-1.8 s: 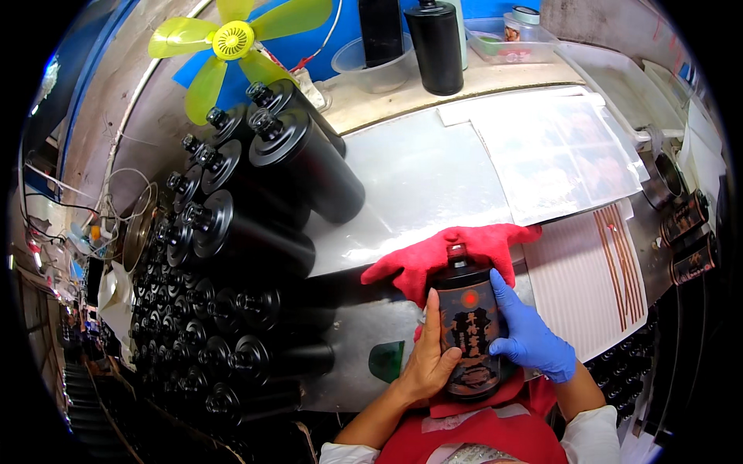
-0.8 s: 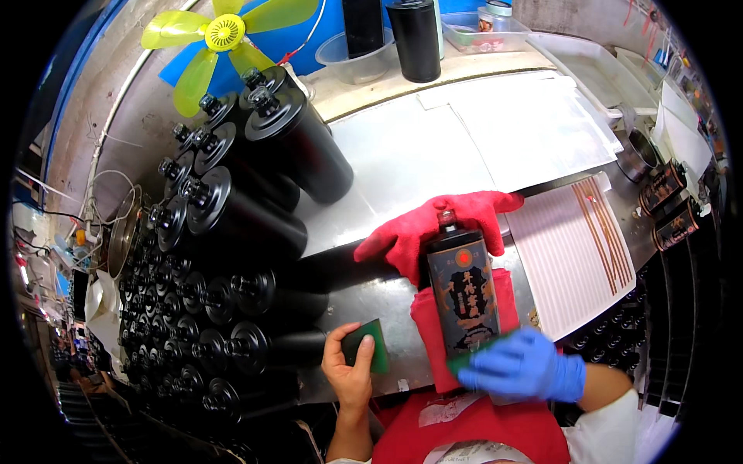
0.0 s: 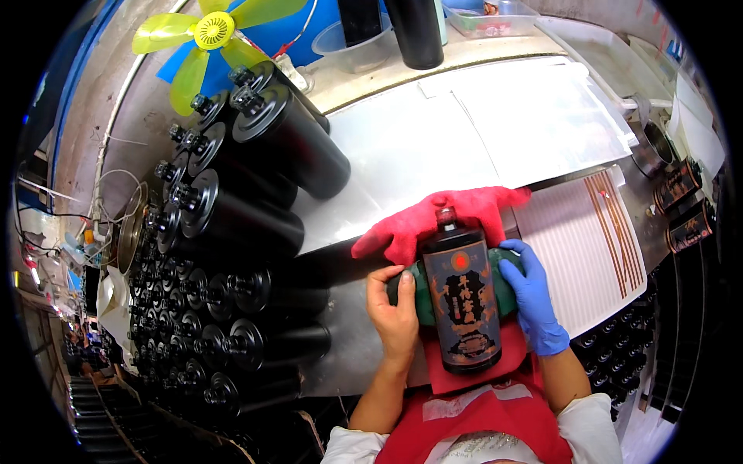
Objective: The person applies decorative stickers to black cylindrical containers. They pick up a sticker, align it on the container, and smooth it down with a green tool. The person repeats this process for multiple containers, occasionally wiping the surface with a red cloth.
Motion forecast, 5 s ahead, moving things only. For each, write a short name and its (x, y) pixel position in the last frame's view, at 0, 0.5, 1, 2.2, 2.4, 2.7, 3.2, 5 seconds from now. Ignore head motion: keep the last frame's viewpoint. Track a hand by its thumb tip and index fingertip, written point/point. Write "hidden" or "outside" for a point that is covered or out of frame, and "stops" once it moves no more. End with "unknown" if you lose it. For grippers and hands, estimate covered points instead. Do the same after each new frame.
black bottle with decorative label: (462, 298) (462, 298) (462, 298) (444, 296) (441, 295) (447, 296) (441, 293) (471, 292)
small rounded green scraper: (411, 293) (418, 314) (434, 329) (385, 334) stops
large green scraper: (504, 280) (509, 292) (494, 308) (498, 296) (466, 347) (475, 354) (476, 375) (484, 380)
left hand: (408, 276)/(403, 271) (415, 298)/(406, 291) (436, 313)/(422, 303) (436, 357)/(395, 312) (449, 359)/(399, 314) (449, 356)/(405, 314) (434, 352)/(405, 318) (473, 363)/(438, 332)
right hand: (504, 261)/(504, 242) (510, 280)/(514, 256) (495, 304)/(505, 276) (500, 312)/(505, 298) (487, 353)/(480, 352) (497, 368)/(492, 364) (499, 370)/(495, 368) (512, 386)/(488, 377)

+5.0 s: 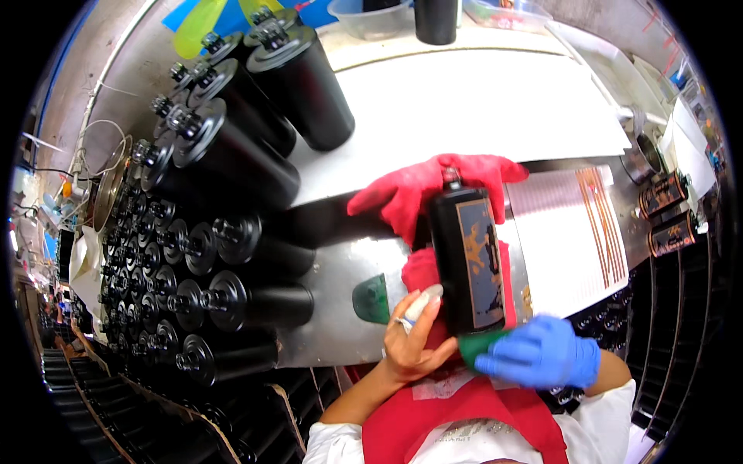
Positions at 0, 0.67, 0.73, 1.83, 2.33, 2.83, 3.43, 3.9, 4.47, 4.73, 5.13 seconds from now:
black bottle with decorative label: (468, 259) (458, 260) (457, 260) (449, 262) (458, 257) (464, 252) stops
large green scraper: (481, 349) (505, 341) (546, 326) (588, 324) (619, 330) (665, 322) (637, 255) (608, 233) (599, 232) (595, 231) (583, 228)
thin gold sticker strip: (596, 229) (596, 229) (596, 229) (583, 240) (598, 262) (607, 308) (528, 244) (506, 210) (501, 215) (502, 216) (490, 211)
left hand: (465, 335)/(435, 296) (466, 335)/(425, 261) (465, 327)/(427, 260) (451, 326)/(423, 266) (465, 330)/(438, 267) (589, 312)/(592, 273) (456, 264)/(451, 261) (430, 215)/(427, 211) (425, 213)/(414, 208) (434, 209)/(415, 210) (436, 222)/(414, 216)
right hand: (507, 357)/(487, 345) (521, 351)/(518, 331) (554, 322)/(550, 315) (599, 291)/(591, 294) (614, 284)/(608, 287) (632, 284)/(622, 291) (602, 208)/(602, 210) (583, 184)/(582, 191) (577, 184)/(577, 192) (573, 185)/(572, 192) (558, 186)/(557, 193)

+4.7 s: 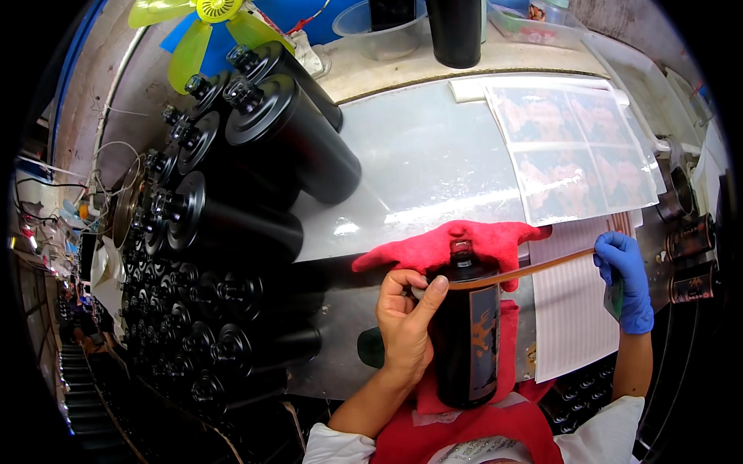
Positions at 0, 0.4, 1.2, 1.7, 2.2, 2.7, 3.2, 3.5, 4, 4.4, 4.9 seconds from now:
black bottle with decorative label: (468, 329) (468, 329) (451, 322) (453, 330) (462, 325) (467, 322) (453, 324) (452, 328) (456, 329) stops
large green scraper: (614, 297) (602, 292) (579, 311) (539, 331) (555, 349) (552, 325) (548, 327) (530, 333) (526, 350) (527, 337) (531, 356)
thin gold sticker strip: (519, 273) (508, 269) (482, 277) (464, 283) (469, 292) (471, 281) (463, 286) (457, 285) (456, 291) (456, 288) (464, 284)
left hand: (441, 282)/(421, 281) (440, 301)/(418, 291) (478, 395)/(497, 370) (471, 414)/(450, 372) (498, 391)/(500, 357) (499, 392)/(501, 358) (484, 397)/(480, 363) (479, 399)/(466, 364) (479, 401)/(463, 366) (479, 403)/(464, 365) (456, 401)/(426, 349)
right hand: (600, 243)/(598, 250) (584, 243)/(582, 249) (556, 262)/(553, 269) (505, 276)/(503, 283) (513, 288)/(512, 294) (520, 268)/(522, 273) (506, 272)/(503, 283) (489, 280)/(489, 285) (487, 297)/(488, 296) (490, 284)/(493, 285) (499, 309)/(503, 309)

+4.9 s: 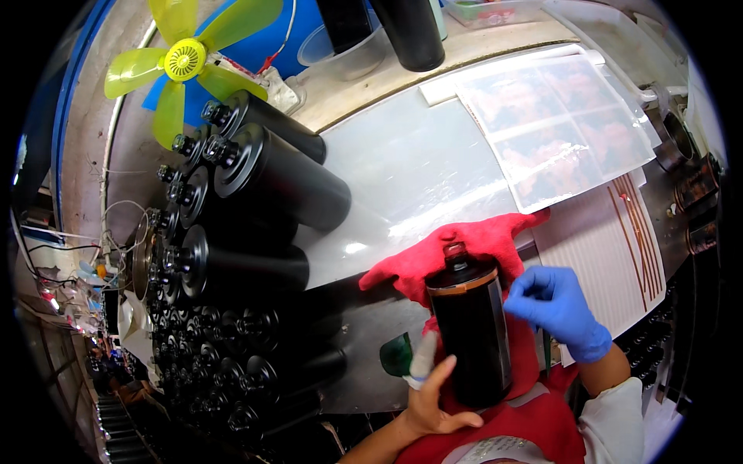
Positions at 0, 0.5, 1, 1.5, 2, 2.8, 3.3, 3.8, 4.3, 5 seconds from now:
black bottle with decorative label: (471, 329) (471, 332) (473, 330) (473, 334) (467, 348) (473, 328) (472, 331) (469, 328) (467, 330) (484, 338)
large green scraper: (546, 346) (531, 372) (532, 370) (570, 302) (489, 283) (525, 284) (516, 287) (510, 285) (506, 287) (539, 295)
thin gold sticker strip: (464, 287) (470, 281) (470, 283) (465, 283) (444, 285) (464, 274) (458, 278) (453, 276) (450, 276) (476, 274)
left hand: (480, 399)/(439, 354) (459, 280)/(406, 236) (452, 280)/(408, 233) (466, 278)/(409, 231) (516, 407)/(445, 328) (483, 391)/(433, 335) (493, 397)/(456, 352) (483, 385)/(487, 359) (493, 390)/(468, 356) (499, 348)/(457, 289)
right hand: (506, 304)/(511, 302) (492, 336)/(501, 334) (491, 334)/(500, 332) (569, 270)/(552, 268) (505, 292)/(509, 249) (527, 275)/(534, 243) (516, 279)/(522, 246) (511, 274)/(516, 243) (510, 276)/(515, 246) (541, 285)/(545, 253)

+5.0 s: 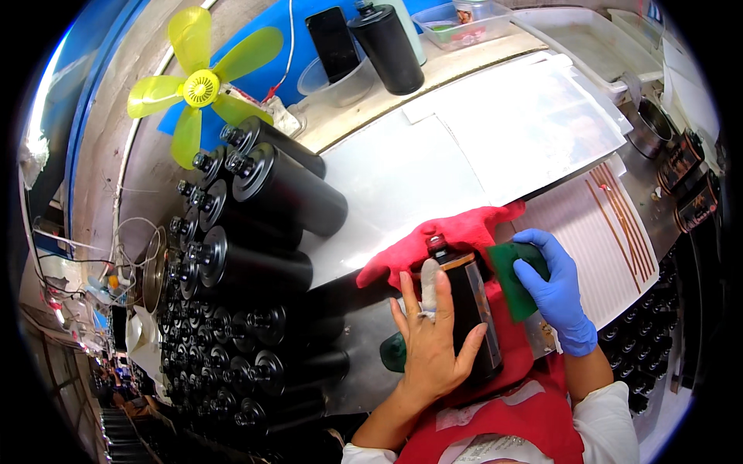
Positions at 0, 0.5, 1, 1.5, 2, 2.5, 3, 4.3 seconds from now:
black bottle with decorative label: (463, 313) (458, 315) (454, 317) (448, 318) (454, 312) (466, 317) stops
large green scraper: (517, 277) (512, 254) (488, 275) (632, 329) (633, 335) (624, 380) (631, 363) (624, 332)
thin gold sticker strip: (455, 262) (444, 266) (435, 266) (431, 263) (437, 258) stops
thin gold sticker strip: (616, 234) (616, 234) (616, 234) (616, 234) (626, 259) (582, 335) (525, 364) (528, 357)
left hand: (483, 329)/(436, 273) (509, 378)/(478, 314) (474, 379)/(415, 330) (475, 369)/(432, 325) (476, 374)/(422, 324) (496, 387)/(443, 331) (448, 397)/(448, 395) (462, 380)/(448, 373)
right hand: (517, 267)/(517, 240) (507, 247)/(506, 218) (488, 265)/(489, 238) (640, 299)/(633, 308) (643, 302)/(639, 301) (606, 341)/(609, 339) (608, 316)/(609, 315) (609, 295)/(608, 303)

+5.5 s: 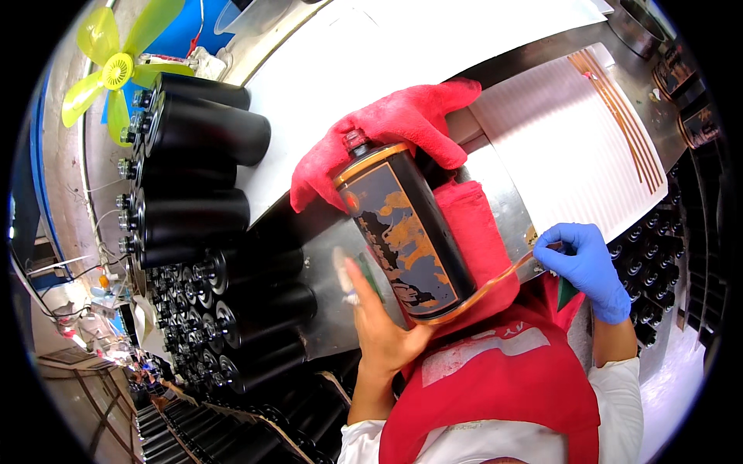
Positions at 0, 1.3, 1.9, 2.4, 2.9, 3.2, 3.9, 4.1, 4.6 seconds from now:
large green scraper: (567, 290) (548, 322) (511, 333) (504, 345) (519, 327) (516, 326) stops
thin gold sticker strip: (478, 296) (460, 310) (438, 320) (439, 320) (444, 317) (449, 313) (451, 310) stops
left hand: (446, 310)/(367, 260) (428, 316)/(425, 268) (453, 313)/(392, 273) (465, 310)/(408, 253) (435, 325)/(372, 260) (442, 317)/(371, 250) (446, 309)/(367, 249) (450, 308)/(370, 247) (439, 310)/(369, 245)
right hand: (539, 252)/(537, 251) (511, 289)/(509, 286) (470, 304)/(472, 298) (468, 314)/(473, 306) (482, 290)/(487, 287) (475, 289)/(478, 287) stops

